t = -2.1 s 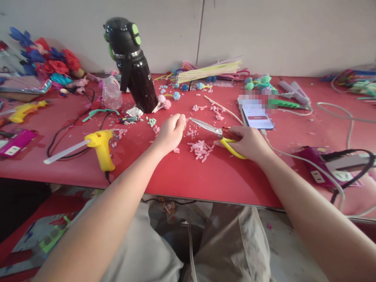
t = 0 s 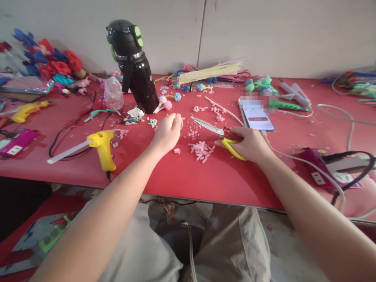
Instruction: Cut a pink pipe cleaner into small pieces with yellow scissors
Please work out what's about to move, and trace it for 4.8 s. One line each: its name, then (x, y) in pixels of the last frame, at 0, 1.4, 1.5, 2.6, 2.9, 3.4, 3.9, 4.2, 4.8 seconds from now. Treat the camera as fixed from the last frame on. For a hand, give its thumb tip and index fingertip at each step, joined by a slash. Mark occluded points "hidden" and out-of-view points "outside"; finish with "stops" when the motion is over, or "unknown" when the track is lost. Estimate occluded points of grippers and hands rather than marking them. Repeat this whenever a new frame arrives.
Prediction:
left hand: (178, 114)/(177, 127) (186, 115)/(181, 129) (186, 115)/(182, 129) (187, 119)/(182, 129) (188, 118)/(182, 129) (187, 119)/(181, 130) (186, 119)/(182, 130) (198, 138)/(199, 142) (173, 151)/(171, 151)

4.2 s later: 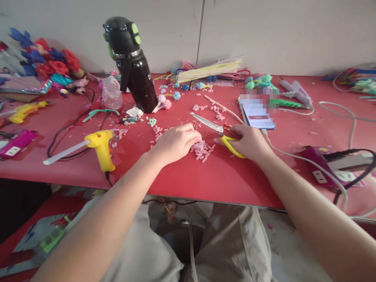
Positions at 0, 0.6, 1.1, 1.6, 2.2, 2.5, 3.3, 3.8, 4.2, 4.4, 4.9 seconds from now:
small pink pipe cleaner piece: hidden hidden (176, 147) (181, 132) (181, 120) (183, 119) (185, 119) stops
left hand: (198, 138)/(199, 141) (173, 151)/(171, 151) (174, 146)/(174, 150) (181, 133)/(182, 135) (178, 117)/(178, 128) (182, 116)/(180, 128) (186, 118)/(182, 129) (186, 117)/(181, 130) (186, 117)/(182, 127) stops

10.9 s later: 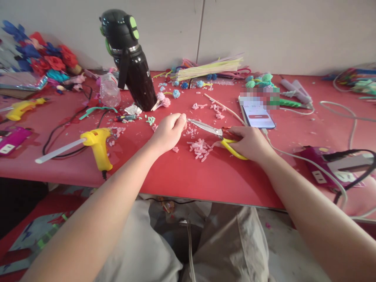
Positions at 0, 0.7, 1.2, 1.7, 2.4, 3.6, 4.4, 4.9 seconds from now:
left hand: (185, 114)/(180, 129) (184, 114)/(180, 128) (183, 113)/(178, 127) (184, 113)/(179, 129) (183, 113)/(176, 127) (188, 119)/(181, 134) (175, 150)/(174, 148) (176, 147)/(174, 146)

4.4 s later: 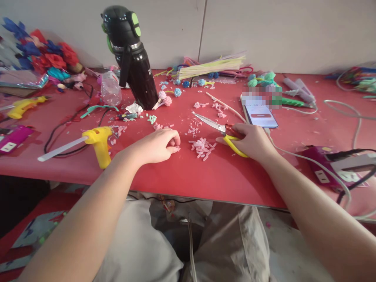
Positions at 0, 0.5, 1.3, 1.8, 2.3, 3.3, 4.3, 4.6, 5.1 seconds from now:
small pink pipe cleaner piece: (177, 147) (178, 145) (180, 133) (184, 123) (185, 119) (186, 117) (186, 118) (187, 118) (187, 122)
left hand: (176, 148)/(175, 147) (177, 145)/(175, 144) (178, 134)/(180, 135) (186, 121)/(181, 130) (183, 115)/(182, 127) (183, 114)/(182, 126) (186, 113)/(178, 128) (187, 114)/(179, 128) (184, 114)/(184, 129)

